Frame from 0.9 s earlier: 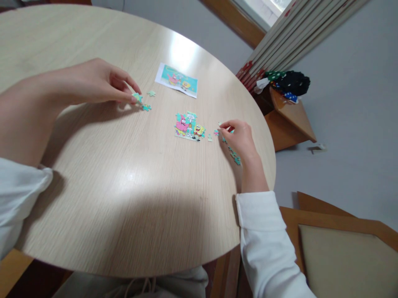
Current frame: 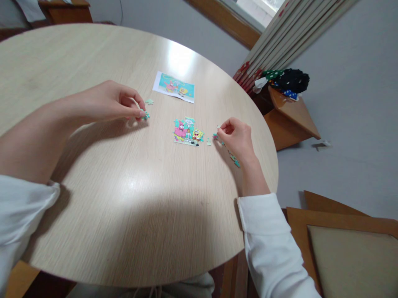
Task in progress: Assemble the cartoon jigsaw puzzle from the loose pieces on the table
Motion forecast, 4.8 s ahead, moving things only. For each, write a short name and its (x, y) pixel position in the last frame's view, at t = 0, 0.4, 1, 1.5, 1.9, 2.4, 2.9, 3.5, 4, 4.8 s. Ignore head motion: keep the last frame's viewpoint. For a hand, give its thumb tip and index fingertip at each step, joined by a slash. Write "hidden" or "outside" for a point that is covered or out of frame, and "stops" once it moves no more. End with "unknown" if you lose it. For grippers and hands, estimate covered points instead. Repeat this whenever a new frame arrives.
light green jigsaw piece: (145, 114) (159, 124) (159, 127) (159, 128) (159, 128) (158, 128) (159, 129) (159, 128) (166, 122) (170, 122)
left hand: (144, 116)/(143, 114) (158, 126)/(161, 126) (157, 129)/(163, 129) (156, 128)/(163, 129) (155, 128)/(162, 129) (153, 128)/(162, 129) (153, 128)/(163, 130) (156, 129)/(161, 130) (162, 123)/(168, 121) (166, 121)/(170, 121)
right hand: (221, 132)/(221, 132) (220, 134)/(224, 134) (221, 132)/(225, 134) (221, 132)/(223, 133) (218, 130)/(222, 133) (217, 132)/(224, 135) (214, 132)/(227, 136) (216, 131)/(228, 136) (207, 130)/(209, 133) (180, 149)/(174, 143)

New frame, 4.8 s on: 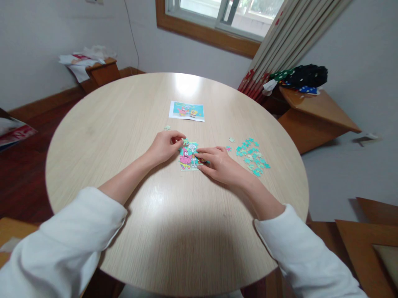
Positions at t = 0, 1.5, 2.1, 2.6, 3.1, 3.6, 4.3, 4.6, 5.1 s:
left hand: (183, 141)/(186, 141) (181, 145)/(186, 145) (181, 145)/(186, 146) (180, 145)/(185, 146) (181, 145)/(187, 148) (181, 145)/(186, 149) (179, 140)/(182, 147) (178, 140)/(180, 149) (177, 142)/(178, 149)
right hand: (198, 165)/(191, 160) (197, 166)/(189, 160) (197, 166)/(191, 160) (197, 166)/(189, 160) (197, 166)/(190, 161) (197, 166)/(190, 161) (200, 163)/(193, 158) (201, 161)/(196, 156) (213, 150)/(211, 151)

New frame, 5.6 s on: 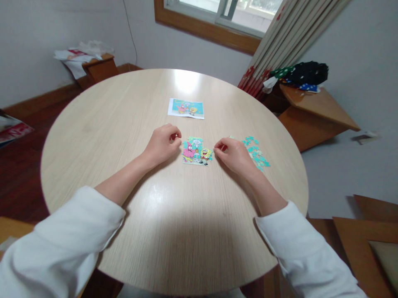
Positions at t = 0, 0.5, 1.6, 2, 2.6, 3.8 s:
left hand: (176, 139)/(179, 142) (193, 162)/(197, 142) (193, 164)/(196, 153) (194, 164)/(193, 156) (179, 135)/(181, 139) (161, 119)/(163, 122)
right hand: (217, 150)/(214, 152) (234, 143)/(228, 143) (252, 151)/(254, 154) (253, 144)/(249, 144) (247, 141)/(244, 139) (236, 143)/(230, 143)

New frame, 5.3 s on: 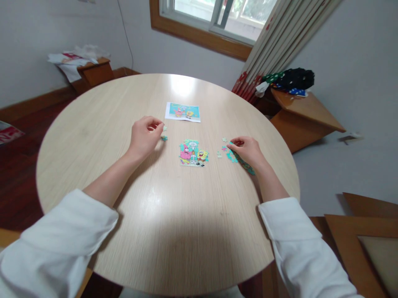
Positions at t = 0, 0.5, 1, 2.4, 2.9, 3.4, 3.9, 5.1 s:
left hand: (161, 126)/(163, 128) (151, 125)/(156, 126) (164, 139)/(163, 135) (164, 139)/(164, 139) (163, 139)/(163, 138) (163, 140)/(162, 139) (163, 140)/(163, 138) (167, 137)/(166, 135)

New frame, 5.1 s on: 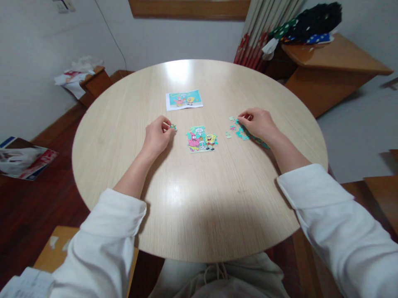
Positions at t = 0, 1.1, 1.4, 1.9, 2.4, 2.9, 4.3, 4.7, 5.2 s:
teal jigsaw piece: (173, 127) (203, 138) (204, 138) (204, 137) (212, 131) (215, 132) (213, 138) stops
left hand: (172, 130)/(171, 128) (197, 140)/(198, 137) (198, 140)/(198, 138) (197, 138)/(197, 136) (202, 145)/(204, 144) (202, 148)/(206, 142) (198, 148)/(206, 140) stops
right hand: (236, 118)/(237, 121) (204, 135)/(205, 140) (204, 137)/(207, 141) (207, 134)/(210, 138) (213, 130)/(216, 133) (217, 130)/(219, 135) (215, 136)/(218, 142) stops

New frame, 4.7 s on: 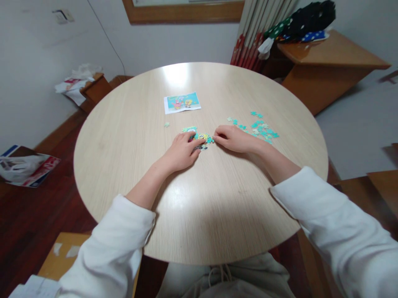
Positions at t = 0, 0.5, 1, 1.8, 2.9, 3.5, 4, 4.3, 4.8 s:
right hand: (213, 138)/(217, 144) (214, 138)/(218, 143) (214, 137)/(218, 142) (214, 136)/(217, 142) (212, 137)/(216, 142) (215, 123)/(221, 135) (235, 119)/(235, 123) (239, 118)/(238, 119) (231, 123)/(234, 121)

